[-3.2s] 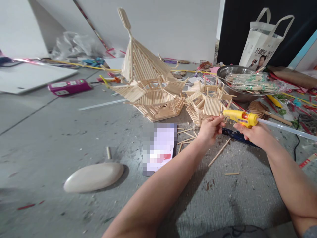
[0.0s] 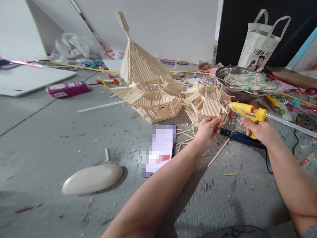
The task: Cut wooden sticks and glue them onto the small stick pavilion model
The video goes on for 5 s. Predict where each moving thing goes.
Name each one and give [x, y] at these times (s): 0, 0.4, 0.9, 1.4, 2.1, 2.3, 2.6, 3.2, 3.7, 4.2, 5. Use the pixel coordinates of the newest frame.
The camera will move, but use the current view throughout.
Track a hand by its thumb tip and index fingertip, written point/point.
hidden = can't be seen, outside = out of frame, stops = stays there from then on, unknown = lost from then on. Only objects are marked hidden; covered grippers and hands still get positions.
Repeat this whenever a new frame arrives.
yellow hot glue gun: hidden [245, 114] [243, 115] [240, 119] [243, 117] [243, 117] [244, 116] [245, 116] [242, 115] stops

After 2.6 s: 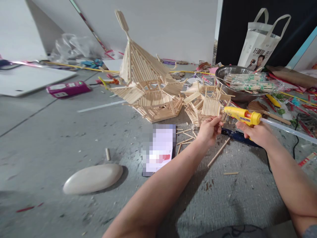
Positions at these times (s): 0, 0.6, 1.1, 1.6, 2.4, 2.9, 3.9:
right hand: [236, 123]/[245, 135] [238, 122]/[246, 134] [235, 121]/[242, 132] [233, 119]/[237, 128] stops

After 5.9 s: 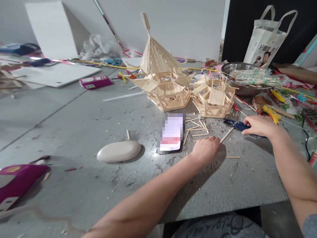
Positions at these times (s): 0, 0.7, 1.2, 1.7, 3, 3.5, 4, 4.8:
long wooden stick: [225, 137] [221, 143] [230, 126] [227, 115] [223, 114] stops
left hand: [218, 145]/[217, 148] [203, 147]/[206, 148] [218, 142]/[218, 144] [229, 133]/[226, 133] [227, 126]/[224, 130] stops
right hand: [242, 132]/[245, 126] [248, 134]/[249, 128] [240, 128]/[243, 125] [224, 109]/[222, 116] [222, 107]/[221, 115] [222, 106]/[221, 115] [222, 107]/[220, 113] [223, 107]/[220, 111]

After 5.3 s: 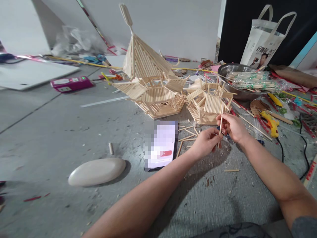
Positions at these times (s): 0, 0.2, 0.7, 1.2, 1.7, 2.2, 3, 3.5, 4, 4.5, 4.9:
blue ratchet cutter: [228, 136] [228, 136] [228, 136] [228, 136] [228, 136] [228, 136] [228, 136] [228, 136] [228, 136] [234, 136] [234, 128]
long wooden stick: [220, 127] [221, 127] [221, 127] [222, 127] [222, 127] [222, 127] [222, 127] [218, 135] [218, 128] [217, 126] [206, 119]
left hand: [224, 135]/[222, 139] [224, 134]/[222, 139] [225, 134]/[222, 139] [226, 133]/[223, 140] [226, 133]/[224, 139] [227, 132]/[225, 138] [226, 131]/[224, 137] [222, 133]/[221, 139] [218, 132]/[217, 137] [217, 131]/[216, 137] [206, 123]/[206, 130]
right hand: [222, 115]/[218, 119] [221, 115]/[218, 119] [222, 115]/[218, 119] [221, 114]/[219, 120] [222, 114]/[219, 119] [222, 113]/[220, 119] [223, 113]/[219, 119] [219, 127]/[215, 132] [249, 124]/[249, 123] [240, 145]/[239, 137] [238, 140]/[233, 129]

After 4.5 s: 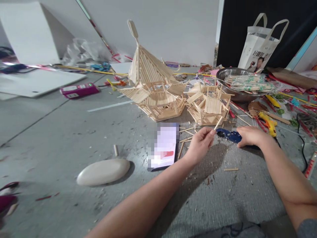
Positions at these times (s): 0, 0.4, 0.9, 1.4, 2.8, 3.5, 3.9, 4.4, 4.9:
blue ratchet cutter: [233, 136] [232, 128] [233, 118] [240, 118] [243, 110] [230, 122] [223, 130] [247, 111] [245, 112]
long wooden stick: [216, 127] [205, 120] [208, 128] [223, 142] [211, 135] [212, 124] [214, 124] [222, 118] [221, 115]
left hand: [216, 131]/[215, 137] [205, 124]/[205, 131] [216, 133]/[213, 139] [228, 146]/[225, 154] [217, 137]/[218, 140] [212, 129]/[215, 135] [214, 130]/[214, 135] [223, 120]/[225, 124] [222, 117]/[223, 120]
right hand: [239, 146]/[238, 138] [237, 140]/[231, 130] [231, 133]/[221, 125] [236, 123]/[228, 118] [244, 127]/[234, 119] [234, 134]/[229, 126] [233, 139]/[227, 132] [242, 119]/[241, 117] [240, 121]/[239, 118]

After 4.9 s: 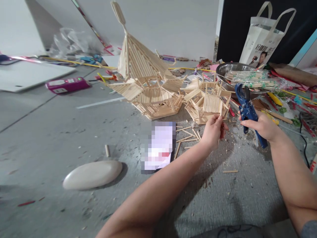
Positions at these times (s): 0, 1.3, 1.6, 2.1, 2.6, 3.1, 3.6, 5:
blue ratchet cutter: [248, 112] [244, 121] [233, 128] [227, 131] [238, 150] [234, 150] [241, 145] [258, 131]
long wooden stick: [220, 114] [213, 116] [217, 123] [220, 124] [227, 139] [220, 145] hidden hidden
short wooden stick piece: hidden hidden hidden hidden hidden [227, 137] [227, 137] [225, 130]
left hand: [221, 116]/[223, 119] [214, 123]/[216, 123] [217, 128]/[217, 132] [218, 131]/[216, 138] [224, 144]/[223, 152] [221, 145]/[220, 153] [214, 142]/[214, 145] [225, 135]/[225, 139]
right hand: [241, 121]/[240, 117] [247, 132]/[241, 124] [240, 140]/[233, 132] [236, 141]/[230, 134] [240, 158]/[240, 157] [237, 160]/[240, 162] [245, 155]/[247, 156] [248, 139]/[246, 134]

